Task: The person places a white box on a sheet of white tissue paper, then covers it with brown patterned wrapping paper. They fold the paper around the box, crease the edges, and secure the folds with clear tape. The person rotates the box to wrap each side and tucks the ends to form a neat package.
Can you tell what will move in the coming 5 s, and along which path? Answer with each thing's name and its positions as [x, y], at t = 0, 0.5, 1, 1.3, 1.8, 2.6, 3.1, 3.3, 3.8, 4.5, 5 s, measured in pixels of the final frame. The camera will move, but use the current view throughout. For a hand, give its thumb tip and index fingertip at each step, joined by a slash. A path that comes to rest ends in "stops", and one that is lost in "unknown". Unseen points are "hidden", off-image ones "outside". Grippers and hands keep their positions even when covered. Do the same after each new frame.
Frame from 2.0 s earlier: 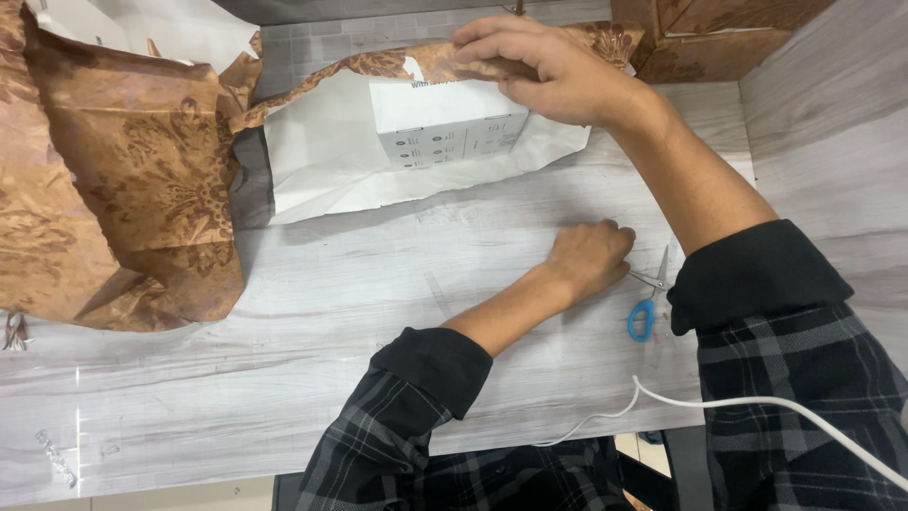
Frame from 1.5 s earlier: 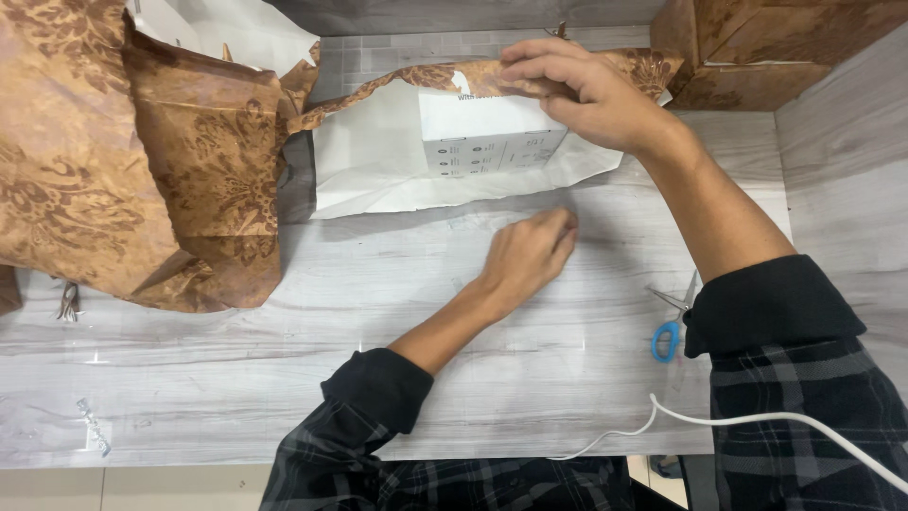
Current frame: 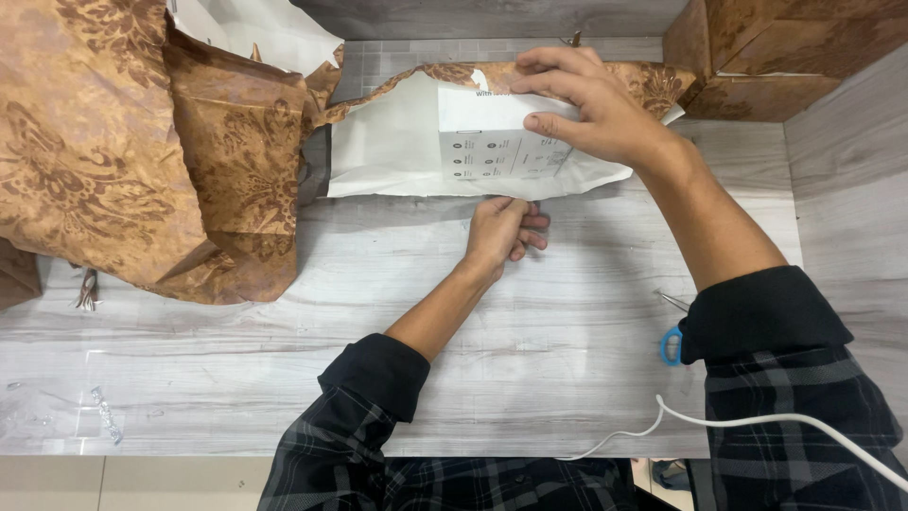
cut sheet of brown patterned wrapping paper: [475, 135] [474, 141] [479, 129] [501, 102] [498, 102] [496, 101] [496, 101] [498, 104] [497, 107] [499, 103] [499, 98]
left hand: [524, 206]/[537, 213] [520, 200]/[522, 194] [514, 173]/[498, 186] [517, 172]/[502, 183] [513, 172]/[500, 177] [512, 171]/[503, 173] [508, 168]/[500, 171] [509, 168]/[497, 176] [507, 176]/[494, 194] stops
right hand: [529, 124]/[516, 96] [524, 139]/[511, 104] [542, 127]/[540, 98] [562, 182]/[558, 180] [529, 194]/[534, 186] [527, 188]/[530, 183] [530, 209]/[536, 211] [555, 222]/[557, 223] [686, 245]/[681, 246] [690, 256]/[707, 246] [632, 161]/[635, 146]

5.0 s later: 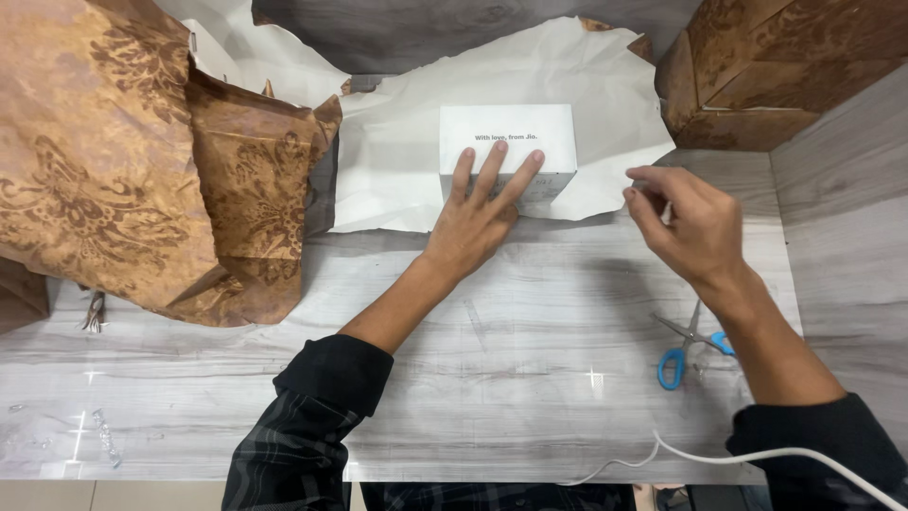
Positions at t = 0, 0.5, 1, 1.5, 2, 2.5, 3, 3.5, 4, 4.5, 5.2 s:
left hand: [506, 205]/[495, 222] [503, 161]/[498, 153] [449, 53]/[450, 49] [462, 95]/[460, 95] [478, 145]/[469, 119] [497, 197]/[488, 127] [506, 184]/[517, 131] [505, 195]/[514, 132] [484, 176]/[510, 137] [484, 179]/[508, 133] [471, 180]/[487, 117]
right hand: [629, 192]/[631, 177] [529, 151]/[523, 131] [532, 156]/[525, 137] [532, 157]/[526, 139] [532, 158]/[531, 141] [518, 183]/[521, 137] [521, 220]/[523, 133] [523, 197]/[525, 136] [524, 190]/[526, 141] [506, 214]/[524, 125] [511, 200]/[509, 115]

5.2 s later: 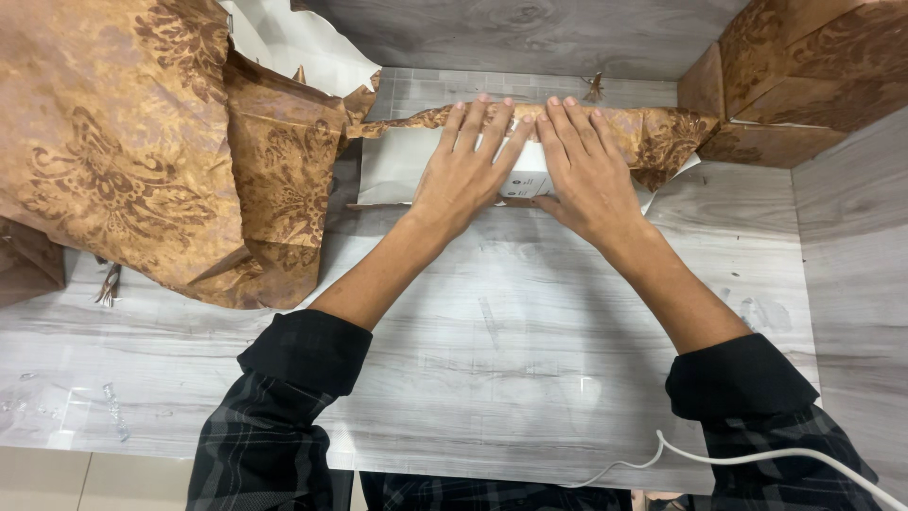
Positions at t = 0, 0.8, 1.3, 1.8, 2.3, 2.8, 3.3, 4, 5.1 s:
white printed box: [531, 156] [534, 158] [541, 159] [544, 159] [545, 161] [546, 163] [542, 160] [551, 179] [552, 184]
cut sheet of brown patterned wrapping paper: [531, 135] [531, 140] [536, 135] [539, 136] [534, 137] [538, 141] [533, 137] [544, 156] [541, 160]
left hand: [497, 180]/[519, 118] [520, 200]/[536, 102] [513, 158]/[537, 109] [516, 159]/[539, 114] [519, 174]/[542, 114] [522, 172]/[546, 114] [517, 191]/[544, 116] [515, 208]/[545, 141] [524, 181]/[545, 138]
right hand: [535, 202]/[542, 117] [531, 204]/[543, 117] [629, 103]/[614, 62] [613, 101]/[606, 108] [638, 136]/[654, 138] [696, 158]/[691, 114] [658, 185]/[645, 171] [581, 223]/[607, 225] [758, 304]/[760, 291]

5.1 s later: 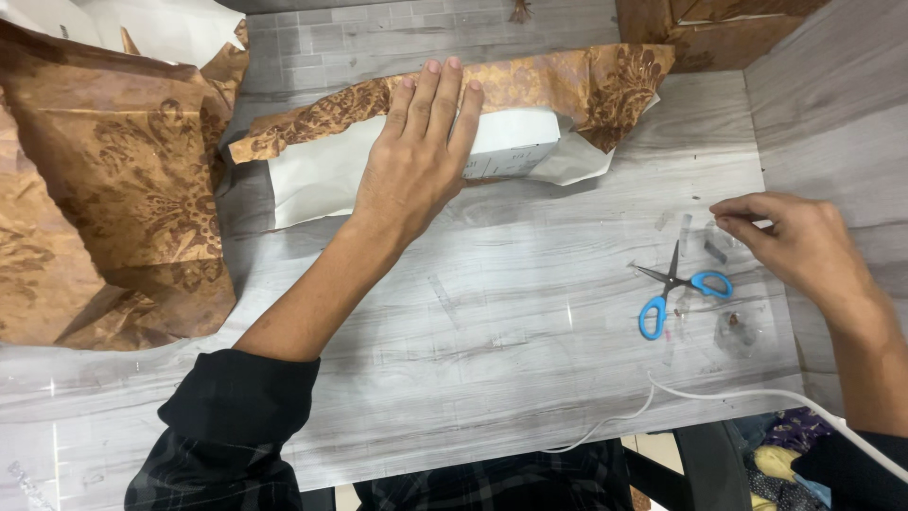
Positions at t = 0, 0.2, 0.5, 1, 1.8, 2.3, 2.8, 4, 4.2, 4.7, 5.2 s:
strip of clear tape: [685, 231] [685, 231] [684, 231] [676, 213] [477, 106] [473, 106] [474, 106] hidden hidden hidden hidden
left hand: [454, 138]/[467, 83] [454, 135]/[468, 84] [455, 134]/[466, 84] [448, 132]/[469, 84] [456, 137]/[461, 102] [457, 139]/[463, 105] [457, 141]/[463, 108] [450, 137]/[464, 85] [451, 136]/[463, 85] [455, 138]/[469, 88] [470, 180]/[467, 83]
right hand: [719, 228]/[720, 214] [702, 261]/[715, 230] [692, 258]/[704, 235] [704, 201]/[702, 195] [504, 102]/[497, 82] [509, 101]/[491, 83] [494, 121]/[468, 66] [484, 149]/[480, 129] [492, 163]/[501, 136] [503, 196]/[480, 119] [501, 178]/[486, 85]

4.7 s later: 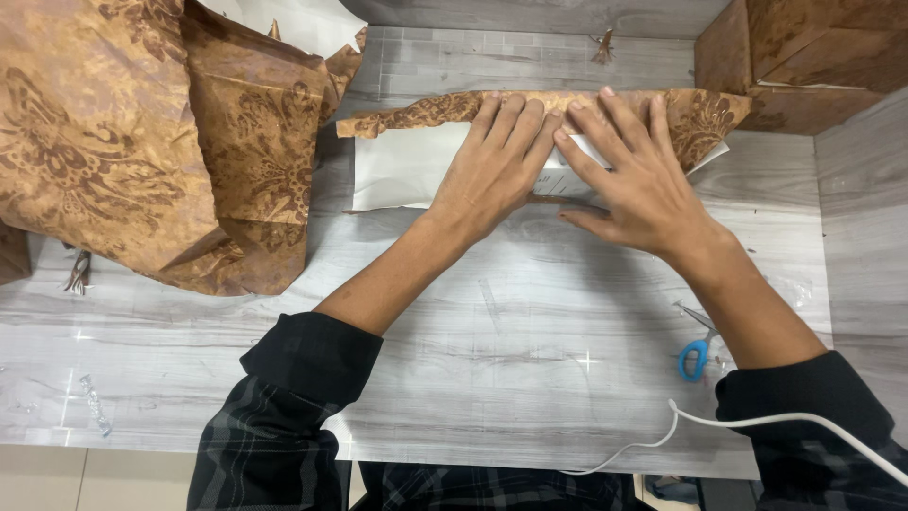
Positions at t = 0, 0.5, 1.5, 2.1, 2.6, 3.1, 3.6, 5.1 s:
white printed box: [552, 149] [552, 147] [530, 111] [564, 153] [539, 172] [549, 168] stops
cut sheet of brown patterned wrapping paper: [545, 125] [543, 124] [530, 128] [533, 167] [547, 149] stops
left hand: [528, 154]/[552, 110] [532, 195]/[550, 106] [520, 218]/[497, 172] [524, 165]/[511, 126] [535, 183]/[548, 120] [506, 228]/[554, 117] [516, 225]/[553, 115] [532, 217]/[548, 122]
right hand: [563, 215]/[557, 139] [562, 198]/[568, 110] [531, 152]/[573, 73] [547, 158]/[597, 182] [534, 233]/[519, 229] [562, 244]/[535, 221] [568, 221]/[599, 129] [545, 219]/[567, 136]

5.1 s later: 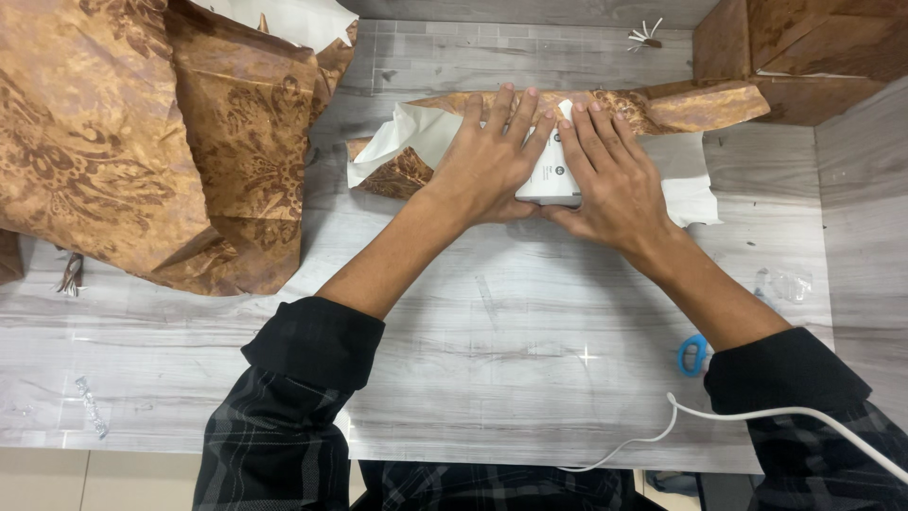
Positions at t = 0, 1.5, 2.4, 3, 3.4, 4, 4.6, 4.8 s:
left hand: [530, 210]/[545, 113] [544, 224]/[528, 143] [545, 213]/[527, 145] [533, 209]/[547, 115] stops
right hand: [543, 212]/[565, 127] [552, 208]/[565, 125] [549, 209]/[564, 125] [680, 194]/[686, 158] [790, 285]/[800, 274] [772, 325]/[789, 315] [742, 353]/[759, 350] [725, 376]/[748, 369]

